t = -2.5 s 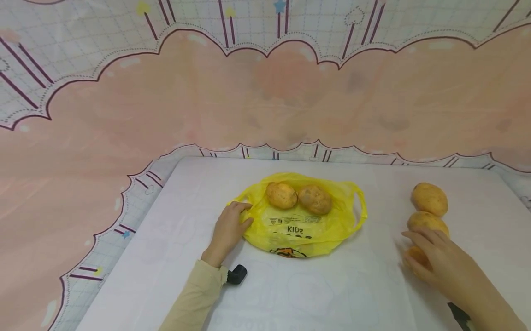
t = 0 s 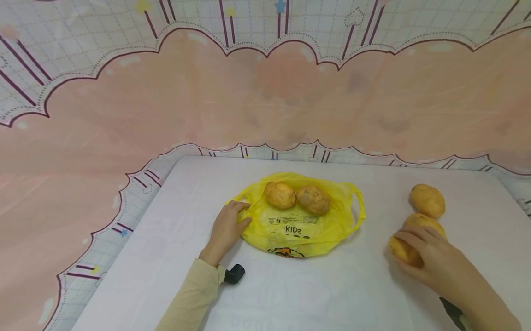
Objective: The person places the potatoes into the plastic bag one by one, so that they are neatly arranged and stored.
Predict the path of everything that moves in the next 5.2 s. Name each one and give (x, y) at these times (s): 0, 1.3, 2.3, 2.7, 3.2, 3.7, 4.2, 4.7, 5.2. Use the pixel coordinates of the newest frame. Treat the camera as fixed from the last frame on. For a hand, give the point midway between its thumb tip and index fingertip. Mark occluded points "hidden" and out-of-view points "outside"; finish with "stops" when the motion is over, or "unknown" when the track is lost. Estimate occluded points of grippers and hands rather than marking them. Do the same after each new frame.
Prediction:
yellow potato: (408, 252) (377, 235) (340, 227) (328, 225) (314, 225) (304, 224) (295, 222) (285, 221) (278, 220)
right hand: (388, 251) (353, 231) (323, 226) (311, 224) (298, 226) (287, 224) (278, 223) (269, 222) (262, 221)

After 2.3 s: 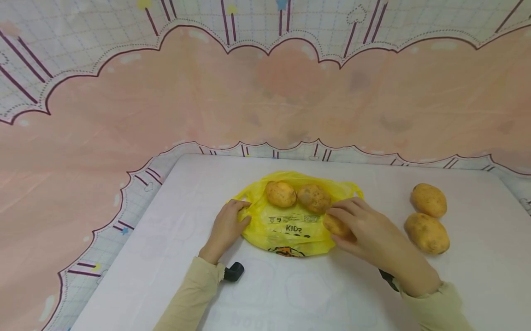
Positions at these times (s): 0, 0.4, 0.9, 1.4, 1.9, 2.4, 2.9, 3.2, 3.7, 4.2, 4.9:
yellow potato: (340, 226) (329, 224) (314, 224) (305, 223) (295, 221) (285, 219) (278, 219) (275, 218) stops
right hand: (323, 224) (312, 223) (298, 225) (288, 223) (279, 221) (270, 221) (262, 220) (259, 220) (259, 216) (258, 213) (260, 211)

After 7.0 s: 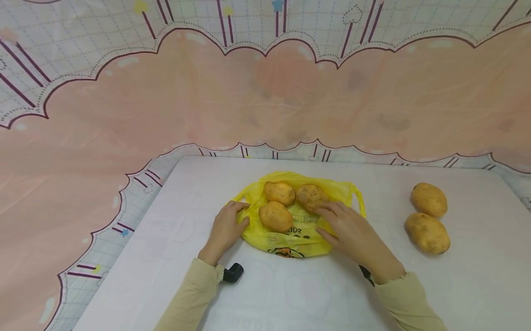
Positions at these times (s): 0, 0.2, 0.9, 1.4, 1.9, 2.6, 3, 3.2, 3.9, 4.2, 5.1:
right hand: (310, 220) (315, 222) (327, 225) (339, 225) (351, 225) (369, 219) (385, 222) (389, 224) (404, 228) (405, 228) (408, 224)

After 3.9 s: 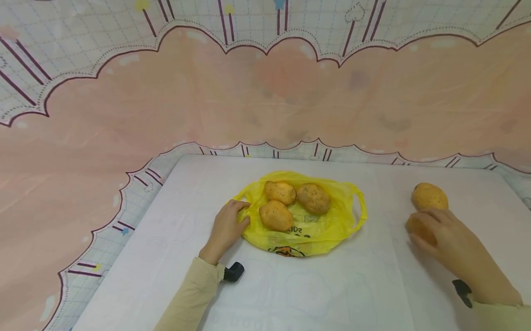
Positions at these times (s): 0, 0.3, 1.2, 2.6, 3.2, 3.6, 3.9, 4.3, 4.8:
large yellow potato: (426, 232) (426, 231) (426, 229) (403, 209) (387, 208) (377, 206) (364, 206) (356, 207) (339, 211)
right hand: (405, 228) (407, 228) (410, 224) (387, 208) (371, 205) (362, 204) (351, 205) (342, 207) (325, 209)

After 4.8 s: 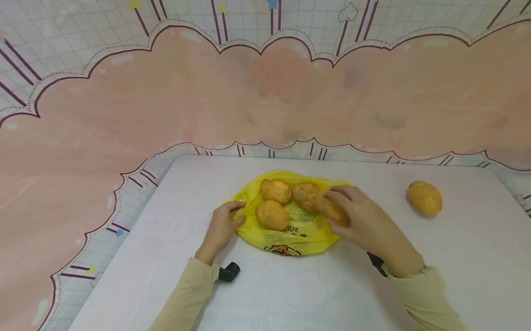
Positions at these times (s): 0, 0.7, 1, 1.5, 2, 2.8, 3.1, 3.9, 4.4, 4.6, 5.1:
large yellow potato: (334, 210) (313, 216) (306, 219) stops
right hand: (321, 208) (298, 216) (293, 220) (291, 222) (292, 223) (293, 223) (304, 219) (331, 215) (345, 212) (350, 210) (358, 209)

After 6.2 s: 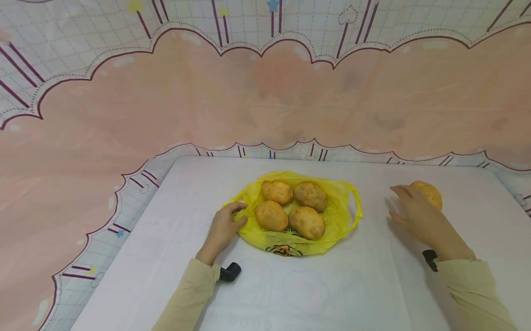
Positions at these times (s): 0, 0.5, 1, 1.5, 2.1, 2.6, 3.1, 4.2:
yellow potato: (426, 198) (426, 198) (419, 197) (421, 199) (423, 201) (417, 198) (407, 193) (381, 186)
right hand: (385, 199) (398, 194) (405, 191) (409, 196) (409, 200) (402, 198) (393, 193) (370, 185)

